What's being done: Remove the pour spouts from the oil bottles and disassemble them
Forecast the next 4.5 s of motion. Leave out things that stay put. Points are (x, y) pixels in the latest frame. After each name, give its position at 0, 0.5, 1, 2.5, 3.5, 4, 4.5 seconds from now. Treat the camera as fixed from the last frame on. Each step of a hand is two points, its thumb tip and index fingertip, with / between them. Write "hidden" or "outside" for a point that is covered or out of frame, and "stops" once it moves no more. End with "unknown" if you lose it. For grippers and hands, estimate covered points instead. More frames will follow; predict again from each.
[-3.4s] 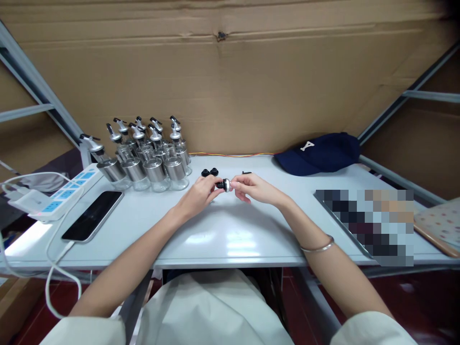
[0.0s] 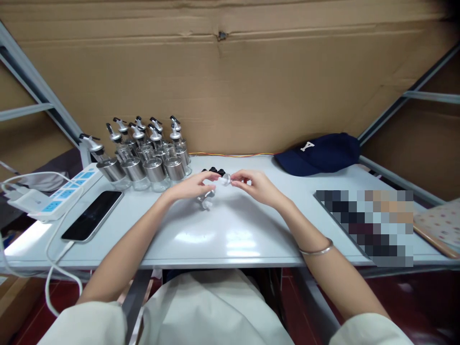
silver pour spout body: (225, 180) (223, 197) (218, 203) stops
steel-sleeved glass oil bottle: (111, 171) (111, 171) (111, 171) (111, 171) (111, 171) (113, 170) (100, 164)
silver pour spout body: (95, 146) (95, 146) (95, 146) (95, 146) (95, 146) (95, 146) (72, 127)
black spout lever: (90, 136) (90, 136) (90, 136) (90, 136) (90, 136) (92, 138) (68, 114)
left hand: (216, 187)/(222, 177) (212, 203)/(217, 189) (212, 212)/(219, 186) (210, 201)/(216, 184) (180, 151)/(179, 144) (111, 158)/(91, 151) (100, 147)/(68, 135)
right hand: (232, 182)/(229, 183) (229, 197)/(228, 196) (227, 206)/(220, 205) (234, 212)/(224, 206) (234, 202)/(229, 198) (235, 184)/(232, 185) (251, 159)/(246, 165)

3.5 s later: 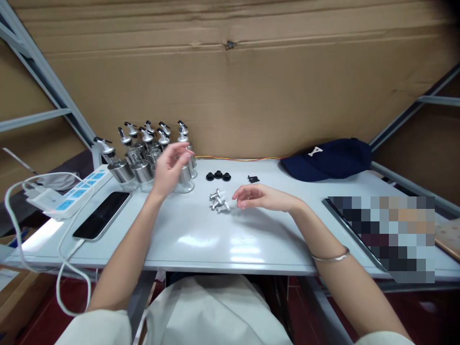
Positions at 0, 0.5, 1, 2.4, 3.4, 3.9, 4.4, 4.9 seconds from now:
steel-sleeved glass oil bottle: (122, 173) (122, 172) (110, 166) (233, 226) (234, 227) (234, 227) (234, 228) (237, 231)
steel-sleeved glass oil bottle: (144, 173) (144, 173) (144, 173) (139, 171) (122, 171) stops
steel-sleeved glass oil bottle: (184, 176) (184, 176) (184, 176) (184, 176) (179, 176) (168, 175) (159, 174) (159, 174)
silver pour spout body: (108, 149) (106, 149) (86, 131) (238, 195) (238, 195) stops
black spout lever: (103, 141) (103, 141) (83, 119) (244, 186) (245, 186) (246, 186) (244, 186) (249, 188)
left hand: (186, 155)/(186, 148) (120, 160)/(101, 153) (111, 150)/(83, 138) (161, 154)/(155, 148) (184, 163)/(185, 154) (172, 165)/(175, 150) (233, 204)/(239, 183) (241, 204)/(246, 192)
right hand: (239, 206)/(234, 202) (240, 187)/(237, 189) (257, 163)/(252, 169) (256, 228)/(227, 206) (257, 226)/(227, 206) (253, 224)/(227, 205) (250, 222)/(228, 207) (242, 201)/(226, 191)

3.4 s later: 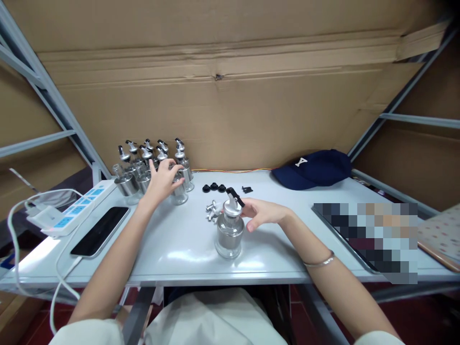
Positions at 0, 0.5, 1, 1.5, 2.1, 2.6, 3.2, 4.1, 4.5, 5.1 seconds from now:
steel-sleeved glass oil bottle: (229, 236) (230, 235) (229, 236) (231, 237) (233, 241) (234, 245) (237, 246) (183, 192) (183, 190) (184, 187)
steel-sleeved glass oil bottle: (178, 189) (168, 189) (164, 187) stops
silver pour spout body: (231, 205) (232, 205) (231, 204) (233, 204) (233, 207) (239, 213) (238, 208) (263, 205) (248, 192) (234, 189)
black rubber stopper: hidden hidden hidden hidden hidden hidden (238, 218) (257, 210) (242, 195) (232, 193)
black spout lever: (236, 196) (237, 196) (236, 196) (238, 197) (238, 202) (252, 207) (240, 190) (274, 194) (259, 181) (238, 180)
left hand: (183, 177)/(183, 168) (171, 178)/(174, 165) (227, 213)/(232, 193) (234, 212)/(239, 201) (237, 220)/(239, 203) (246, 224)/(245, 212) (243, 224)/(248, 218) (183, 161)/(186, 157) (180, 166)/(184, 165) (193, 177)/(189, 168)
right hand: (250, 233)/(223, 215) (247, 231)/(222, 215) (244, 229)/(224, 216) (233, 210)/(220, 201) (236, 206)/(228, 214) (252, 212)/(239, 215) (247, 196)/(239, 210) (272, 196)/(262, 200) (257, 183)/(249, 187) (233, 187)/(234, 187)

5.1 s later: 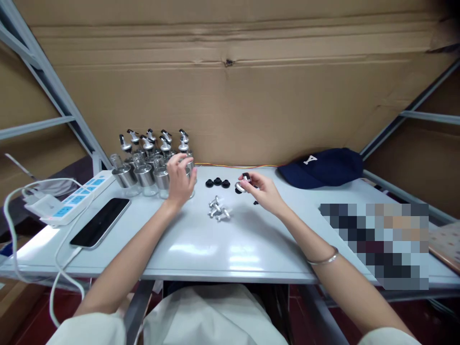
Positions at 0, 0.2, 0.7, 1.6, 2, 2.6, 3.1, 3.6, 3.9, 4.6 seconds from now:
silver pour spout body: (241, 185) (239, 190) (234, 201) (240, 210) (239, 210) (237, 217) (239, 220) (239, 217) (233, 212) (237, 223)
black rubber stopper: (238, 190) (236, 196) (232, 209) (238, 218) (238, 216) (234, 225) (236, 226) (235, 224) (229, 217) hidden
black spout lever: (247, 176) (245, 180) (237, 190) (242, 198) (242, 199) (241, 205) (242, 206) (243, 207) (244, 208) (249, 205)
left hand: (197, 171)/(194, 161) (231, 202)/(229, 187) (239, 217)/(238, 206) (245, 224)/(244, 210) (243, 221)/(239, 209) (243, 224)/(238, 215) (246, 227)/(238, 217) (247, 228)/(235, 215) (251, 231)/(239, 214) (250, 233)/(237, 231)
right hand: (240, 183)/(239, 183) (239, 186)/(238, 181) (233, 197)/(231, 188) (240, 205)/(233, 199) (241, 199)/(236, 202) (235, 208)/(237, 211) (238, 205)/(243, 217) (242, 204)/(243, 216) (231, 217)/(242, 207) (251, 189)/(248, 205)

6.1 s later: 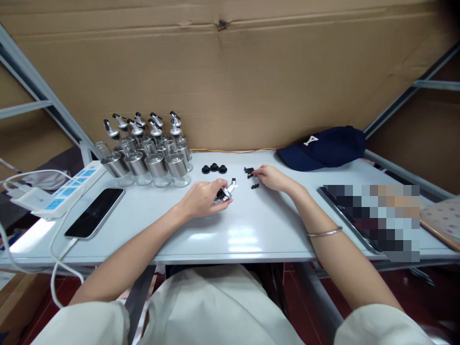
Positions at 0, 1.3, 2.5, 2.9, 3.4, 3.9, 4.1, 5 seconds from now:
silver pour spout body: (229, 190) (235, 194) (225, 183) (226, 182) (225, 183) (218, 178) (218, 180) (223, 188)
small black spout cap: (234, 180) hidden hidden hidden hidden hidden hidden (262, 184)
left hand: (229, 198)/(225, 188) (232, 202)/(230, 193) (226, 184)/(226, 186) (227, 181)/(228, 194) (226, 183)/(227, 186) (222, 172)/(223, 183) (222, 175)/(222, 184) (225, 188)/(224, 191)
right hand: (259, 175)/(251, 175) (233, 181)/(245, 192) (234, 176)/(242, 189) (234, 177)/(240, 190) (234, 173)/(240, 188) (241, 169)/(246, 178) (243, 169)/(251, 174) (269, 186)/(263, 186)

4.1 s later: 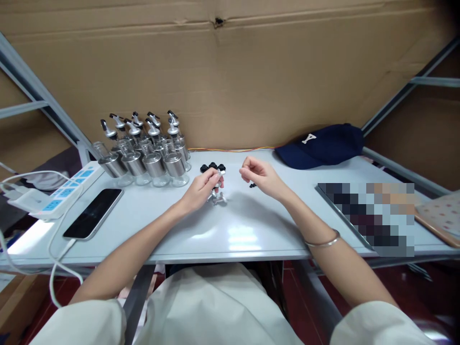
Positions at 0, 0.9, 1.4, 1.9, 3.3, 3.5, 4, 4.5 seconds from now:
silver pour spout body: (216, 179) (222, 188) (222, 188) (222, 187) (221, 189) (221, 189) (221, 191) (232, 185)
black rubber stopper: hidden hidden hidden hidden hidden hidden (215, 193) (225, 185)
left hand: (220, 174)/(220, 183) (223, 187)/(223, 190) (223, 189)/(223, 191) (223, 188)/(222, 190) (223, 189)/(222, 191) (223, 189)/(222, 191) (229, 200)/(223, 186) (225, 190)/(227, 184)
right hand: (241, 168)/(249, 173) (268, 185)/(262, 184) (259, 183)/(257, 182) (274, 179)/(270, 179) (258, 189)/(252, 187) (254, 188)/(252, 183) (222, 193)/(225, 196) (232, 185)/(240, 196)

